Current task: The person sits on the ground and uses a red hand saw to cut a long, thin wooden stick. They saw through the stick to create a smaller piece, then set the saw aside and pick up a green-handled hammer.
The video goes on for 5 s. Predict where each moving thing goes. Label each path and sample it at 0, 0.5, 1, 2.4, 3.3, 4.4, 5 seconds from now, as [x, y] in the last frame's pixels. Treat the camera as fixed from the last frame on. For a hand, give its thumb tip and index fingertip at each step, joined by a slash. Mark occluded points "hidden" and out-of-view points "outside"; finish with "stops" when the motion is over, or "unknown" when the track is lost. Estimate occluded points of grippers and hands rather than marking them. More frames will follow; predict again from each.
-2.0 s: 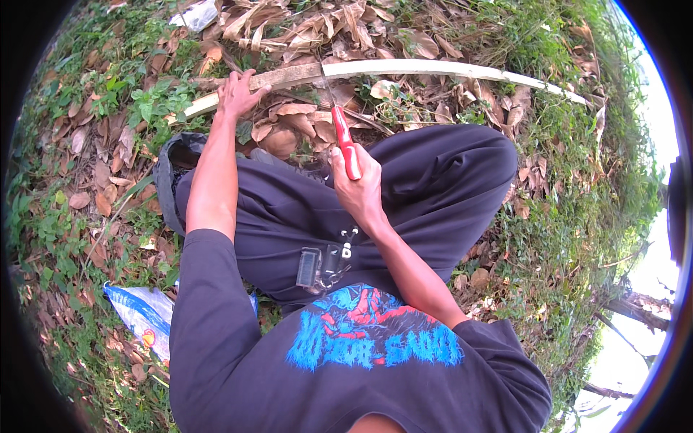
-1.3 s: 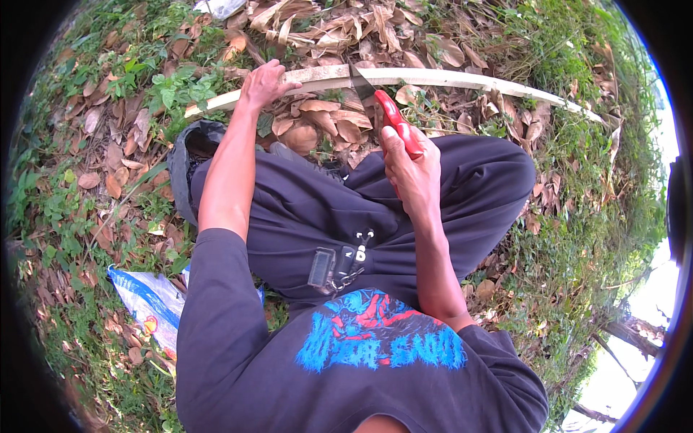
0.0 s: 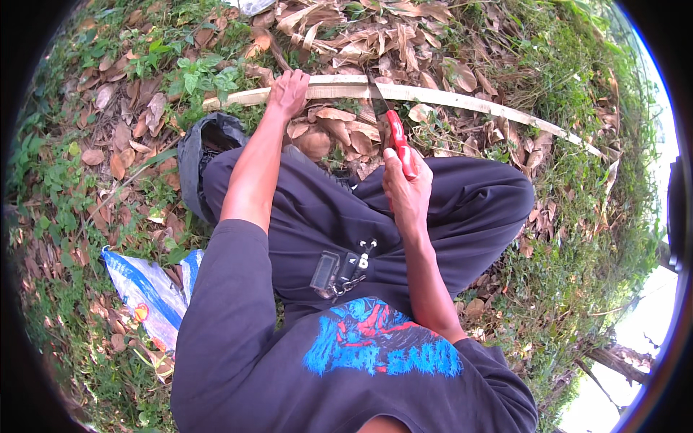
red-handled hand saw: [392, 123] [398, 112] [399, 103] [396, 133] [411, 134] [402, 133] [403, 130]
left hand: [300, 91]/[304, 81] [305, 97]/[305, 78] [311, 78]/[300, 77] [308, 76]/[300, 76] stops
right hand: [388, 152]/[390, 161] [402, 131]/[404, 146] [403, 118]/[406, 133] [395, 164]/[399, 179] [412, 176]/[410, 184] [405, 172]/[405, 182] [403, 163]/[403, 174]

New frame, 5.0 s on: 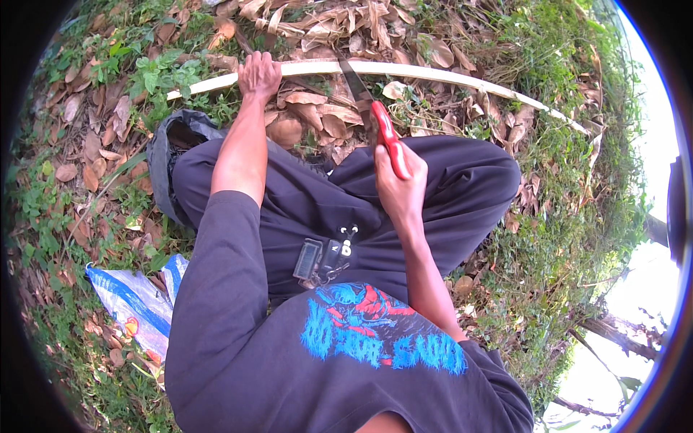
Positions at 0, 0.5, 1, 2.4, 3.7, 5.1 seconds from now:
red-handled hand saw: [377, 113] [371, 109] [363, 106] [368, 130] [375, 112] [369, 120]
right hand: [379, 148]/[379, 160] [372, 139]/[373, 150] [361, 139]/[363, 150] [372, 172]/[374, 181] [377, 163]/[377, 170] [369, 164]/[370, 170]

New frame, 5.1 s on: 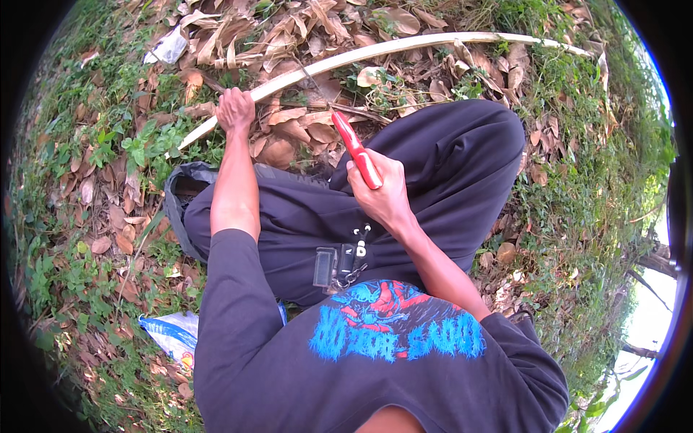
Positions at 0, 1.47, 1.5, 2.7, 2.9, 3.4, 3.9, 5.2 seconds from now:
red-handled hand saw: [338, 121] [334, 105] [332, 106] [327, 126] [326, 102] [326, 109] [330, 86] [345, 78]
short wooden stick with bark: [273, 80] [282, 81] [282, 82] [283, 83] [282, 84] [282, 85] [274, 88] [264, 94]
left hand: [244, 91]/[240, 97] [268, 88]/[249, 93] [268, 89]/[249, 93] [271, 84]/[249, 89] [269, 85]/[248, 91] [271, 86]/[250, 92] [238, 115]/[230, 108] [208, 130]/[210, 108]
right hand: [352, 164]/[356, 169] [341, 147]/[349, 158] [339, 147]/[348, 158] [336, 171]/[342, 177] [335, 137]/[341, 148] [334, 146]/[337, 155] [339, 117]/[345, 128] [350, 87]/[349, 96]

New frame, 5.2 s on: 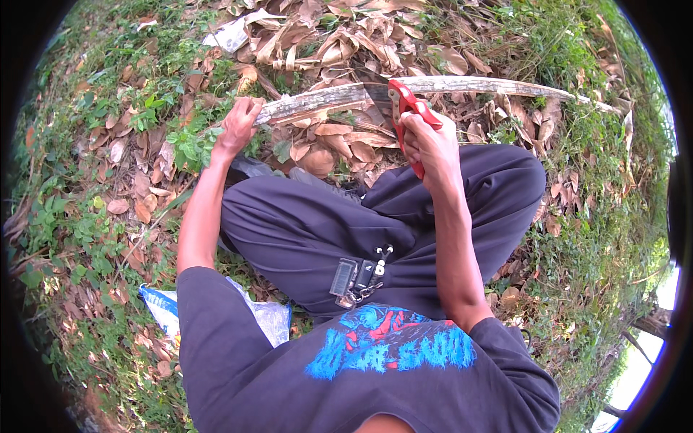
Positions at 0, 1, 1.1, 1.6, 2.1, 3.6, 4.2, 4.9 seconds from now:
red-handled hand saw: [401, 106] [448, 78] [437, 75] [417, 37] [397, 40] [467, 59] [419, 74] [386, 84]
long pale wooden stick: [428, 84] [419, 93] [416, 94] [436, 88] [418, 90] [502, 88] stops
short wooden stick with bark: [314, 103] [323, 111] [322, 111] [326, 103] [319, 101] [346, 95] [343, 91] [343, 90]
left hand: [254, 125]/[261, 105] [267, 129]/[255, 116] [269, 131]/[254, 117] [269, 130]/[250, 123] [263, 138]/[249, 135] [290, 106]/[280, 97] [298, 128]/[290, 122] [291, 129]/[287, 124]
right hand: [404, 115]/[401, 123] [455, 109]/[453, 117] [443, 107]/[440, 112] [392, 63]/[400, 61] [377, 63]/[385, 59] [464, 87]/[468, 84] [418, 100]/[425, 97] [380, 110]/[393, 105]

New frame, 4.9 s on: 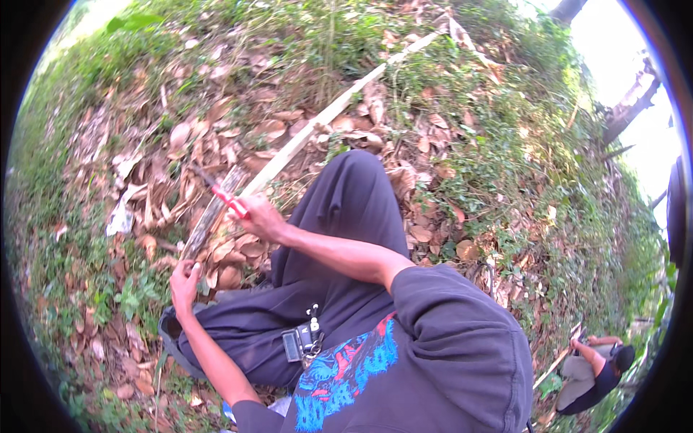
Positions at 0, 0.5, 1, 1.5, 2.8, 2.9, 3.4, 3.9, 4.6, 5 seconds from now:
red-handled hand saw: [222, 195] [244, 83] [275, 100] [269, 103] [272, 106] [273, 106] [275, 104] [275, 106] [275, 111] [276, 112]
right hand: [230, 216]/[237, 205] [283, 111]/[281, 116] [298, 121]/[300, 126] [292, 124]/[291, 132] stops

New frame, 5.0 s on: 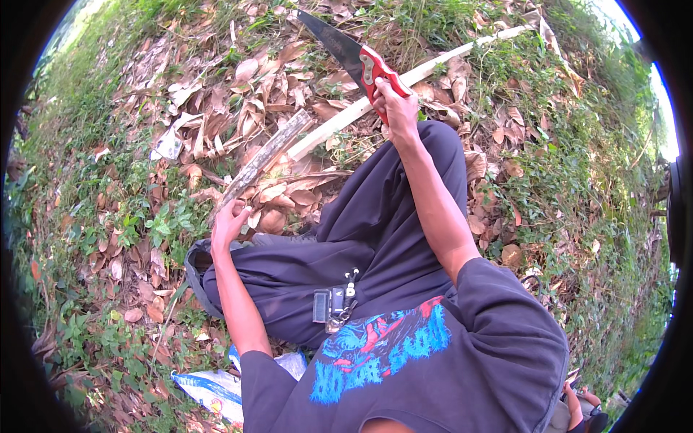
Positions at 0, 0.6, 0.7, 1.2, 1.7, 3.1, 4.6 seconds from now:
short wooden stick with bark: [265, 156] [269, 153] [269, 154] [268, 157] [276, 158] [282, 152] [249, 168]
left hand: [247, 210]/[242, 205] [239, 201]/[227, 183] [237, 204]/[225, 189] [232, 207]/[221, 194] [244, 207]/[235, 194] [269, 204]/[259, 194] [235, 202]/[221, 185]

